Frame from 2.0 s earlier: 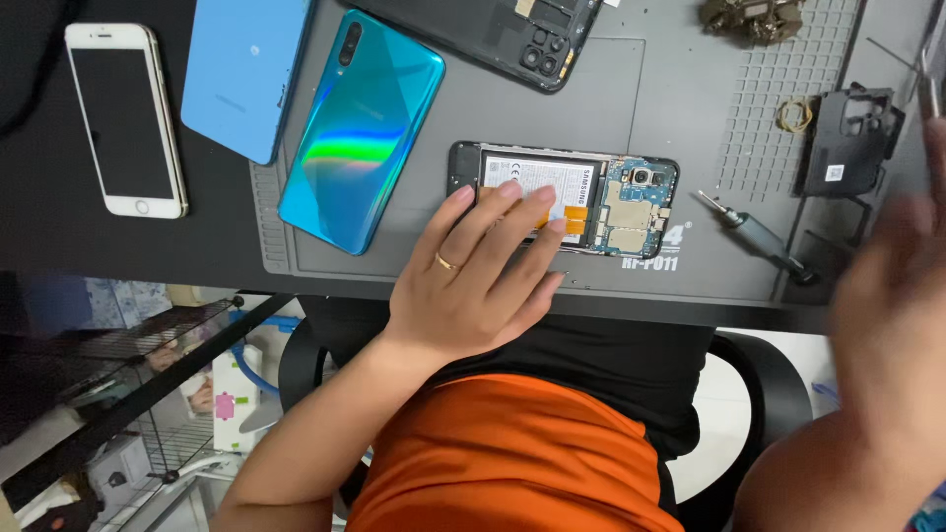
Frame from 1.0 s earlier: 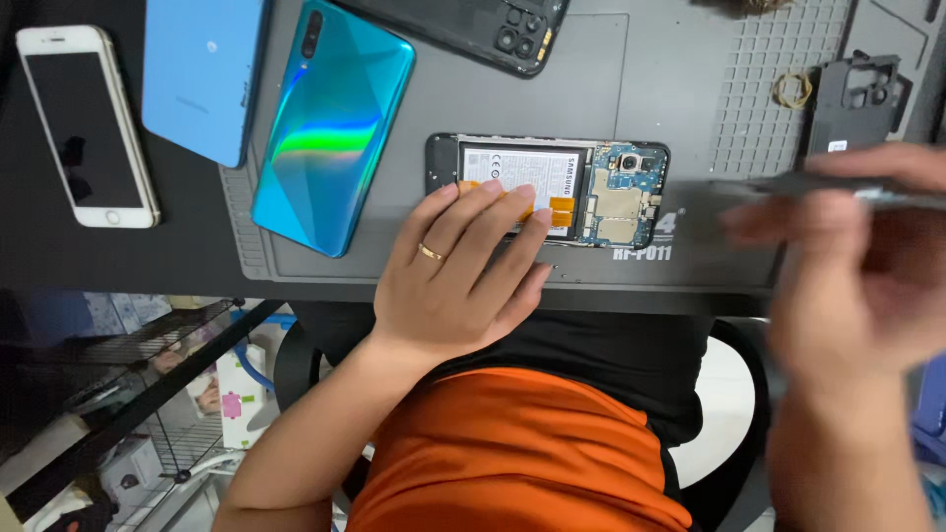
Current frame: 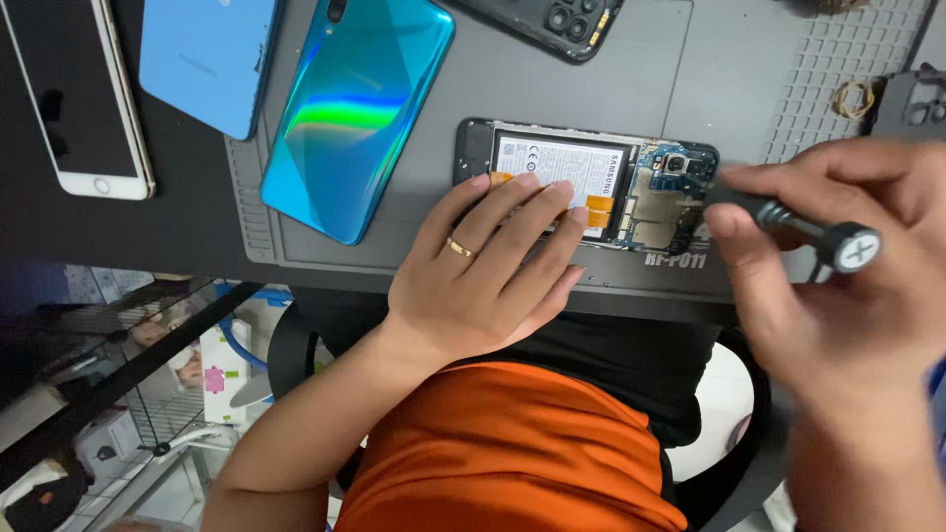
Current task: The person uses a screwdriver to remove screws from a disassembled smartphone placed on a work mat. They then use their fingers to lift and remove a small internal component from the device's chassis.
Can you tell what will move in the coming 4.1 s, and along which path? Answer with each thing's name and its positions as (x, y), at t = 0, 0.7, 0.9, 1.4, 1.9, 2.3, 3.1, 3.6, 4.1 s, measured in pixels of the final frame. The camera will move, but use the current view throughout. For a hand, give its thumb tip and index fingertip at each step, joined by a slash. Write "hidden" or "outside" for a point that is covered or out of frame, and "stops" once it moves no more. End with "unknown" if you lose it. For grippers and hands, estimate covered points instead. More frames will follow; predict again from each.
gray precision screwdriver: (776, 216) hidden hidden hidden (763, 201) (788, 259) (861, 296) (891, 269) (894, 235)
left hand: (576, 261)/(579, 216) (555, 259)/(569, 217) (556, 260)/(572, 221) (554, 256)/(568, 219) (555, 258)/(570, 220) (558, 258)/(572, 213) (562, 254)/(573, 212) (565, 252)/(576, 210) (568, 249)/(577, 208)
right hand: (721, 200)/(739, 165) (696, 200)/(688, 155) (726, 186)/(713, 153) (749, 204)/(685, 189) (791, 234)/(757, 203) (768, 265)/(774, 228) (831, 290)/(858, 263) (835, 249)/(847, 242) (852, 218)/(866, 204)

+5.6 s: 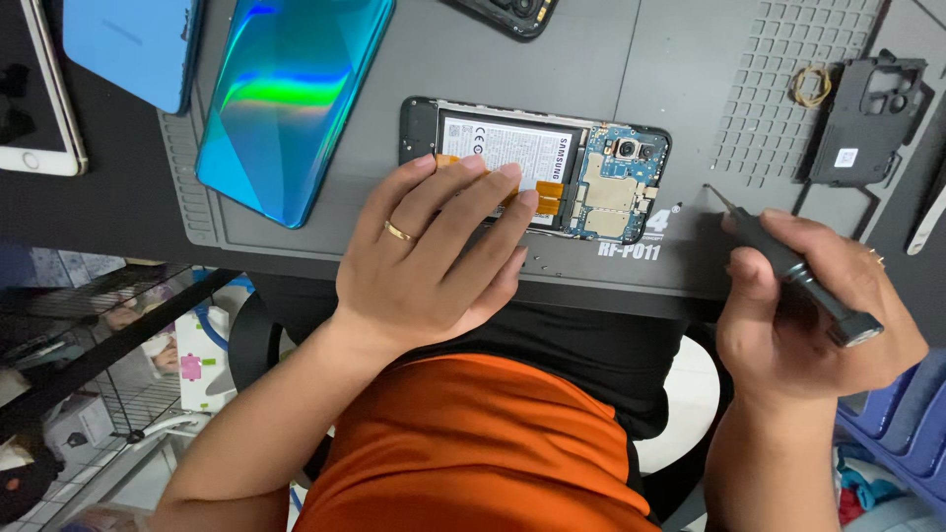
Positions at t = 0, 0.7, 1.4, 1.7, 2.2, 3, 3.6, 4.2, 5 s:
gray precision screwdriver: (783, 262) (789, 261) (734, 227) (723, 220) hidden hidden hidden hidden (677, 168)
left hand: (516, 244)/(530, 201) (516, 243)/(528, 199) (517, 243)/(529, 202) (517, 245)/(529, 203) (506, 260)/(508, 214) (503, 262)/(506, 219) (507, 260)/(511, 216) (498, 256)/(501, 219) (482, 261)/(478, 222)
right hand: (748, 254)/(777, 222) (754, 249)/(782, 219) (708, 225)/(717, 186) (691, 207)/(703, 178) (687, 180)/(658, 178) (636, 178)/(719, 205) (650, 163)/(722, 205) (625, 173)/(710, 219) (663, 187)/(737, 215)

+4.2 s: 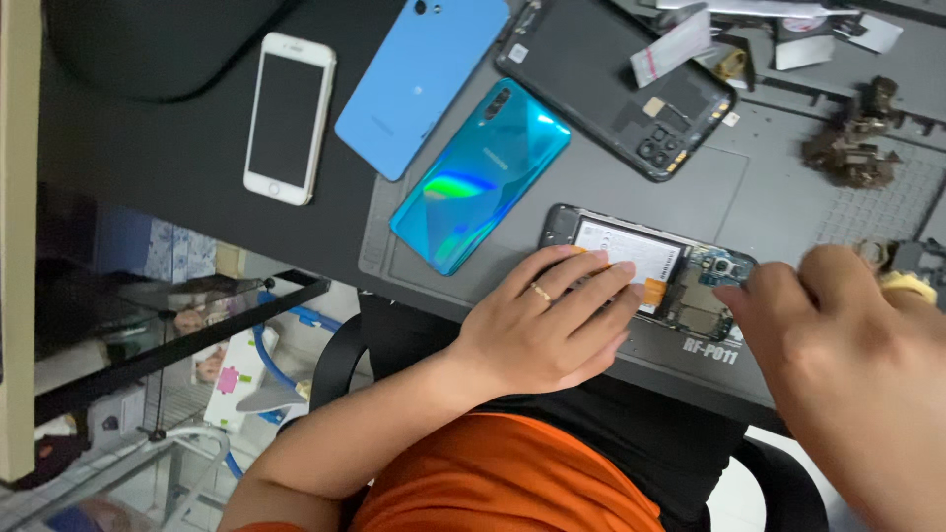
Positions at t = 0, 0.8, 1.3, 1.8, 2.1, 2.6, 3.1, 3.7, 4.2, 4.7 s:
gray precision screwdriver: hidden (773, 288) (850, 302) (945, 320) outside hidden hidden outside stops
black plastic motherboard cover: (919, 262) (919, 262) (919, 262) (919, 262) (919, 262) (919, 262) (933, 301) (738, 458) outside (634, 496)
left hand: (627, 324)/(636, 296) (618, 324)/(620, 294) (624, 324)/(623, 295) (623, 327)/(636, 290) (633, 328)/(650, 290) (633, 325)/(651, 292) (627, 324)/(644, 293) (695, 446)/(701, 439) outside (577, 492)/(567, 451)
right hand: (728, 283)/(802, 333) (749, 302)/(818, 338) unknown

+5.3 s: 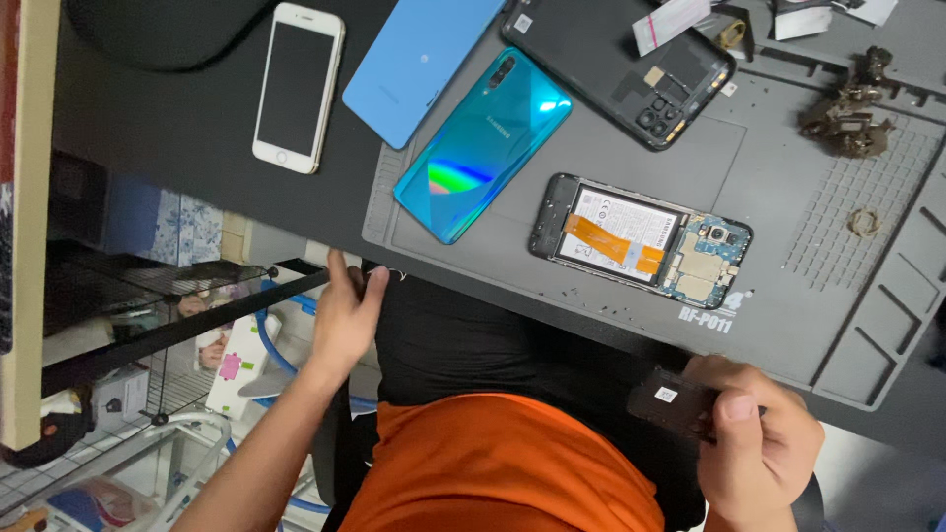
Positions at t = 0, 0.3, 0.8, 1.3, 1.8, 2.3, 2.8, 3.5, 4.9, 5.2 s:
black plastic motherboard cover: (674, 402) (689, 395) (687, 402) (676, 392) (683, 377) (777, 394) (679, 391) (699, 360) (843, 317) (843, 317)
left hand: (382, 271)/(351, 259) (407, 280)/(374, 284) (414, 292)/(375, 280) (414, 290)/(369, 274) (408, 285)/(366, 255) (441, 302)/(379, 258) (639, 412)/(594, 412) (664, 383)/(640, 345) (660, 284)/(671, 259) (653, 281)/(659, 269)
right hand: (737, 395)/(687, 399) (750, 391)/(702, 400) (748, 395)/(703, 402) (735, 389)/(691, 385) (711, 394)/(688, 386) (752, 417)/(783, 408) (647, 412)/(661, 369) (675, 424)/(689, 385) (704, 301)/(687, 297) (704, 297)/(688, 300)

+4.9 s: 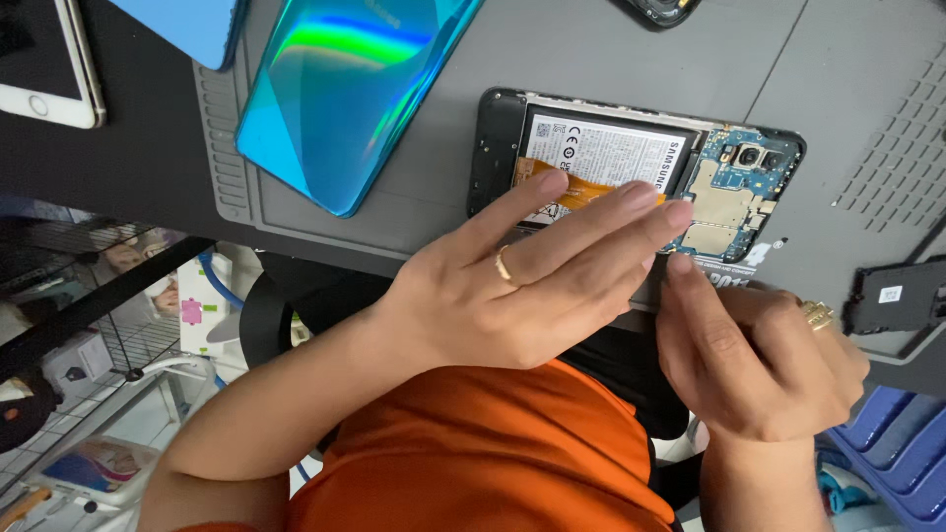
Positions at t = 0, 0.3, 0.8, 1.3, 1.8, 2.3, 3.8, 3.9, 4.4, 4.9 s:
left hand: (649, 275)/(668, 233) (641, 274)/(649, 248) (639, 277)/(662, 249) (641, 276)/(666, 243) (647, 273)/(665, 241) (651, 272)/(666, 236) (647, 276)/(662, 238) (646, 274)/(661, 237) (657, 236)/(677, 210) (638, 268)/(685, 195)
right hand: (707, 266)/(684, 263) (707, 260)/(685, 266) (698, 262)/(680, 258) (695, 261)/(679, 259) (698, 265)/(682, 259) (694, 261)/(683, 253) (690, 256)/(680, 252) (690, 254)/(681, 252) (691, 251)/(675, 246) (702, 259)/(669, 238)

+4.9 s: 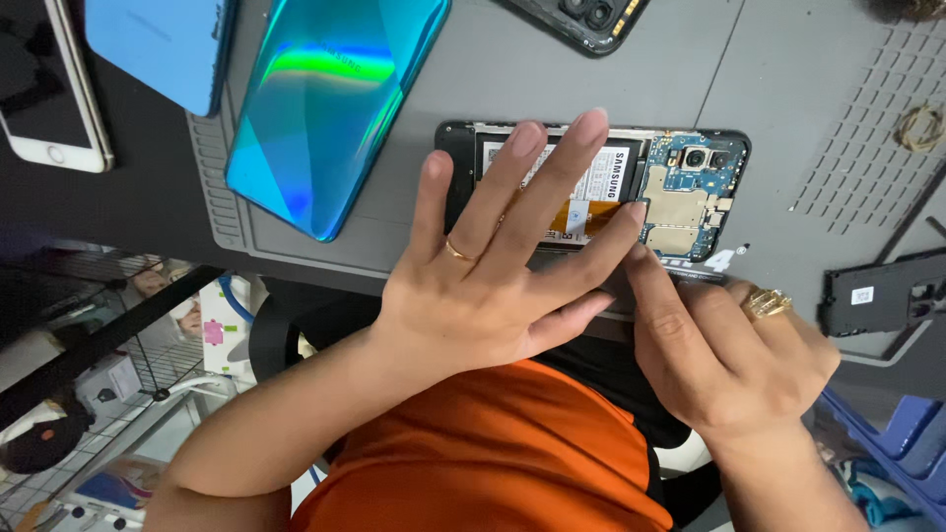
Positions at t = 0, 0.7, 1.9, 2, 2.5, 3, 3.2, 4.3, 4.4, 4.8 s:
black plastic motherboard cover: (887, 294) (887, 294) (887, 294) (887, 294) (887, 294) (883, 294) (879, 295) (684, 214) (682, 211) (676, 207)
left hand: (612, 275)/(638, 204) (606, 280)/(625, 214) (624, 293)/(642, 214) (629, 298)/(648, 215) (630, 316)/(650, 221) (628, 322)/(664, 219) (635, 316)/(667, 215) (657, 337)/(612, 172) (649, 323)/(608, 171) (639, 300)/(608, 172)
right hand: (665, 264)/(634, 244) (665, 262)/(645, 239) (695, 225)/(711, 201) (699, 229)/(712, 201) (714, 284)/(767, 230) (805, 327)/outside (813, 323)/outside (673, 275)/(699, 199) (668, 274)/(692, 192) (670, 265)/(678, 186)

